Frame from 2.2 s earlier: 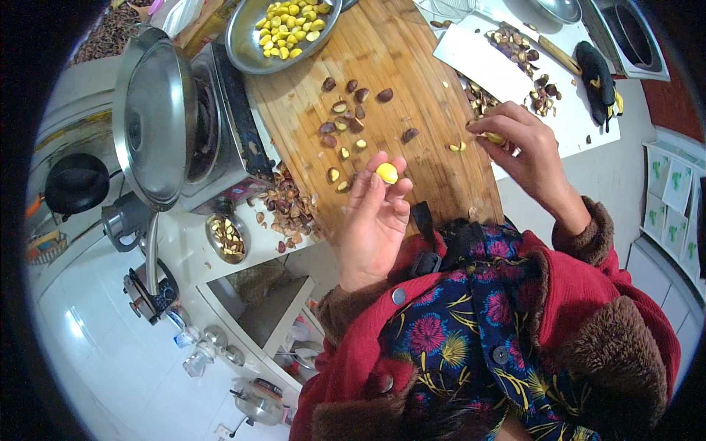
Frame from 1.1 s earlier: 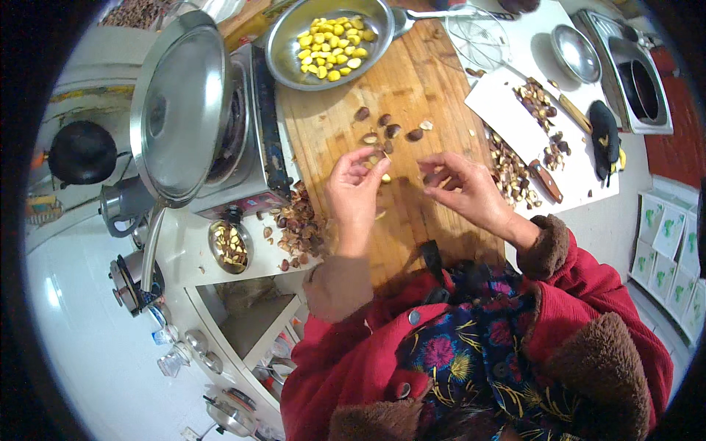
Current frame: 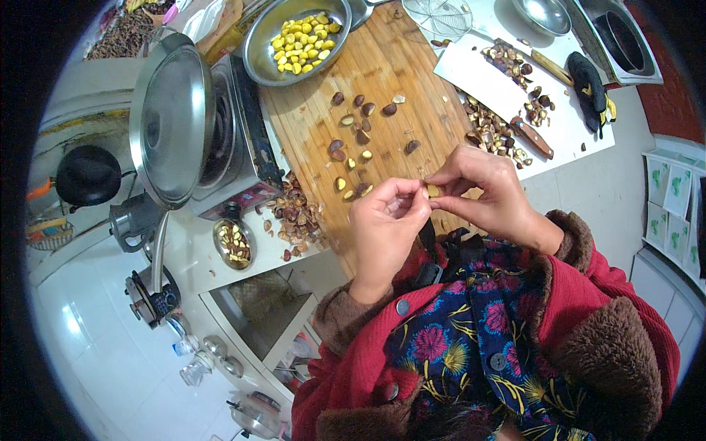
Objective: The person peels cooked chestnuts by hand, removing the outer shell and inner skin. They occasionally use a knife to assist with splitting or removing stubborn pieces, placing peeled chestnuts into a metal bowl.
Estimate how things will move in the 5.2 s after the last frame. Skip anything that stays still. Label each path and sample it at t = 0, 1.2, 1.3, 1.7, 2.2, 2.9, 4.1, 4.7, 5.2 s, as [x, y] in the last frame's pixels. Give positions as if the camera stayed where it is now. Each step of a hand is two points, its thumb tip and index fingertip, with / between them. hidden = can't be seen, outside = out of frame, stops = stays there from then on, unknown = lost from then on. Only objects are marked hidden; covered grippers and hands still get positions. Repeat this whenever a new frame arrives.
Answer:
left hand: [426, 193]/[424, 187] [420, 191]/[418, 173] [419, 191]/[418, 174] [415, 193]/[415, 179] [411, 183]/[410, 173] [418, 183]/[416, 174] [419, 190]/[419, 176] [410, 178]/[409, 176] [401, 177]/[396, 173]
right hand: [437, 203]/[438, 182] [441, 195]/[430, 173] [441, 194]/[431, 174] [438, 195]/[432, 179] [442, 187]/[429, 172] [439, 192]/[431, 169] [441, 192]/[429, 168] [433, 204]/[422, 172] [432, 193]/[418, 167]

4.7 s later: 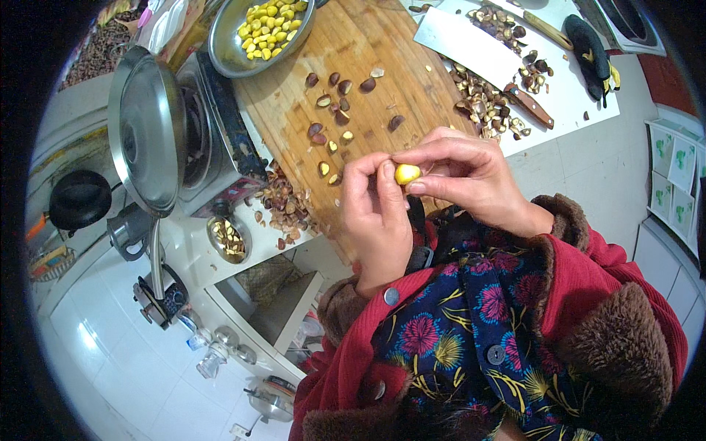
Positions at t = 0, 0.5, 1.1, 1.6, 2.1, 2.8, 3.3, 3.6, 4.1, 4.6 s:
chestnut: [407, 174] [407, 167] [408, 158] [406, 162] [403, 125] hidden hidden hidden hidden hidden
chestnut: [323, 100] [323, 100] [323, 100] [323, 100] [323, 100] [311, 102] [406, 142] [422, 154] [420, 173] [409, 188]
left hand: [388, 164]/[387, 161] [378, 164]/[373, 160] [405, 161]/[399, 151] [383, 153]/[386, 150] [322, 177]/[313, 166] [328, 104]/[319, 95] [406, 148]/[399, 140] [412, 156]/[409, 145] [414, 170]/[414, 161] [402, 176]/[399, 170]
right hand: [416, 192]/[401, 157] [414, 179]/[397, 151] [418, 167]/[405, 142] [413, 173]/[399, 147] [415, 129]/[396, 123] [385, 110]/[377, 99] [418, 158]/[402, 126] [425, 167]/[416, 134] [432, 182]/[419, 159] [419, 195]/[408, 166]

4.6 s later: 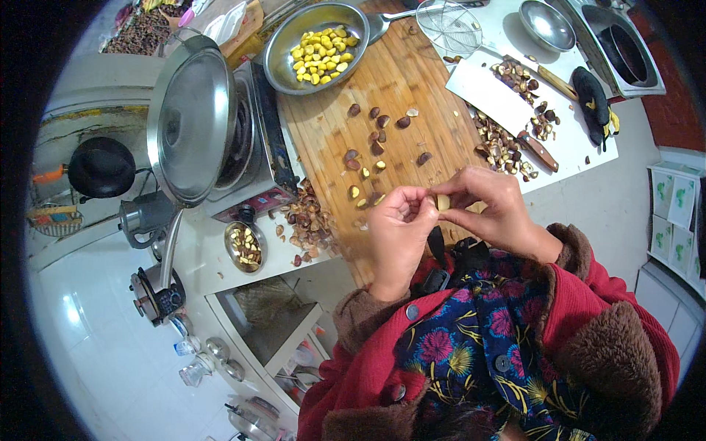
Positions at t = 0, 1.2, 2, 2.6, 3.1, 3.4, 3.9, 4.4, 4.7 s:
chestnut: [442, 202] [453, 190] [442, 185] [440, 180] [441, 181] [435, 184] [436, 179] [447, 170] [471, 164]
left hand: [431, 199]/[429, 194] [436, 198]/[434, 181] [423, 188]/[424, 178] [423, 184]/[424, 179] [429, 186]/[425, 179] [413, 181]/[411, 176] [415, 174]/[411, 166] [431, 174]/[429, 164] [414, 158]/[412, 147]
right hand: [446, 215]/[439, 189] [454, 200]/[448, 185] [451, 191]/[438, 176] [450, 191]/[437, 173] [443, 194]/[433, 180] [443, 197]/[431, 178] [447, 190]/[430, 176] [453, 182]/[437, 167] [478, 172]/[455, 160]

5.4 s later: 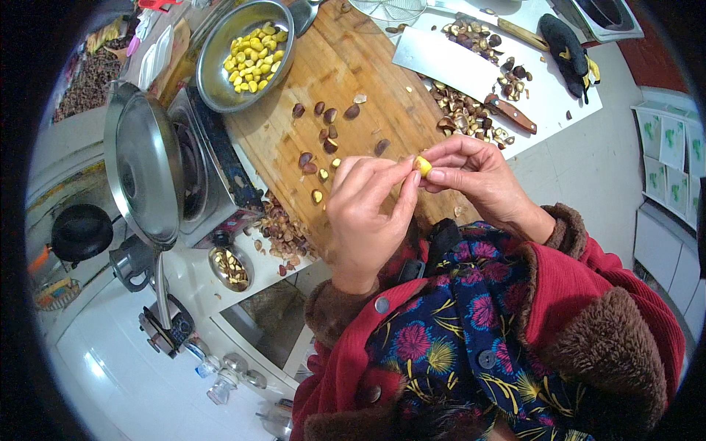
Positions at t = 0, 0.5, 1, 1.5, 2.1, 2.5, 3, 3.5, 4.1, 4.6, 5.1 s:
chestnut: [422, 165] [417, 173] [391, 138] hidden hidden hidden hidden hidden hidden hidden hidden
chestnut: [317, 196] [317, 196] [317, 196] [327, 187] [412, 201] [411, 225] [421, 193] [418, 195] [408, 196] [407, 192] [409, 198]
left hand: [410, 175]/[411, 162] [400, 178]/[399, 171] [391, 194]/[383, 188] [333, 193]/[324, 187] [406, 204]/[410, 195] [408, 222]/[407, 218] [387, 209]/[396, 200] [408, 200]/[401, 184] [396, 197]/[392, 187] [385, 196]/[388, 185] [390, 193]/[396, 185]
right hand: [435, 171]/[424, 156] [429, 180]/[419, 164] [397, 134]/[388, 130] [320, 143]/[309, 127] [421, 213]/[402, 192] [425, 235]/[407, 217] [432, 201]/[410, 172] [424, 205]/[419, 182] [416, 208]/[416, 190] [419, 196]/[404, 178] [419, 199]/[411, 181]

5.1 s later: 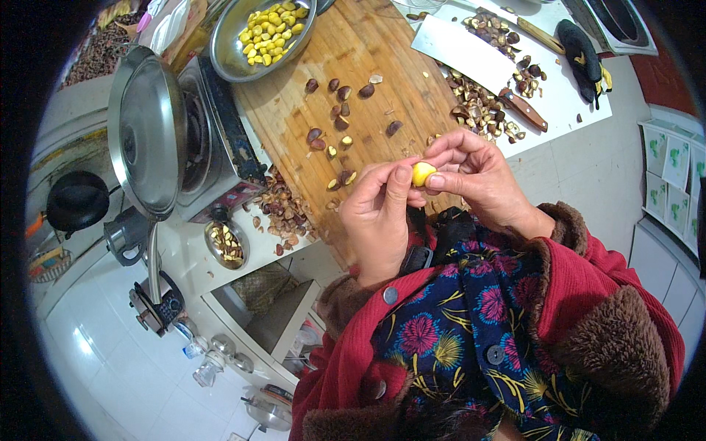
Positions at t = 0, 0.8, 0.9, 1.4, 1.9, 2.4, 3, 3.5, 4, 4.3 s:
cleaver with wooden handle: [474, 62] [474, 62] [474, 62] [474, 62] [474, 62] [474, 62] [474, 62] [469, 57] [471, 116] [444, 196]
chestnut: [424, 174] [409, 168] [407, 165] [410, 158] [410, 155] [408, 150] [424, 149] [389, 172] [394, 174] hidden
left hand: [404, 168]/[410, 162] [385, 159]/[385, 159] [379, 157]/[385, 157] [356, 158]/[372, 159] [395, 159]/[389, 155] [369, 158]/[374, 155] [422, 173]/[414, 160] [393, 176]/[383, 169] [398, 180]/[390, 172] [401, 182]/[393, 173]
right hand: [433, 177]/[426, 158] [422, 175]/[403, 153] [423, 171]/[403, 151] [427, 163]/[410, 146] [420, 166]/[412, 144] [428, 149]/[410, 142] [440, 147]/[425, 144] [509, 100]/[500, 70] [510, 159]/[506, 140] [499, 228]/[481, 197]

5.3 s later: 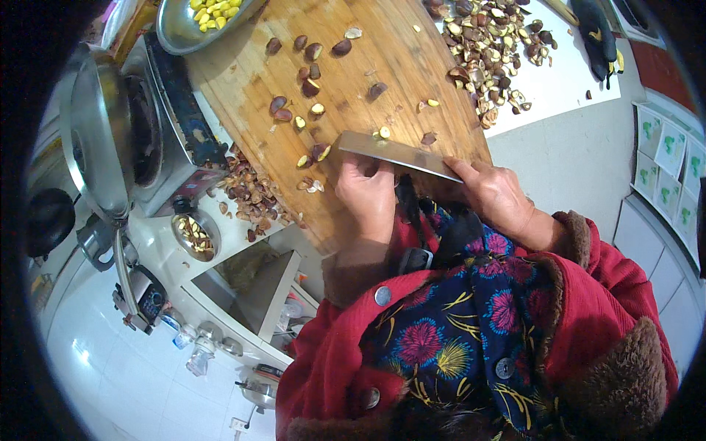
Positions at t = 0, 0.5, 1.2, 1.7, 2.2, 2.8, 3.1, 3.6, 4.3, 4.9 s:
cleaver with wooden handle: [406, 158] [448, 162] [500, 100] [458, 15] stops
chestnut: hidden [380, 147] [340, 156] [250, 67] [289, 82] [284, 76] [287, 76] hidden hidden hidden
chestnut: [320, 152] [320, 152] [320, 152] [320, 152] [344, 142] [448, 116] [452, 118] [444, 115] [439, 160] [439, 142]
left hand: [387, 152]/[373, 143] [384, 155]/[370, 141] [344, 161]/[329, 150] [270, 90]/[254, 77] [357, 148]/[342, 131] [283, 83]/[279, 72] [289, 80]/[280, 71] [251, 60]/[237, 49] [424, 164]/[414, 148] [405, 157]/[394, 144]
right hand: [471, 185]/[457, 164] [494, 194]/[487, 177] [524, 146]/[521, 141] [486, 70]/[484, 46] [422, 156]/[410, 135] [451, 141]/[435, 102] [452, 144]/[436, 101] [440, 143]/[422, 91] [445, 175]/[435, 142] [443, 167]/[433, 120]

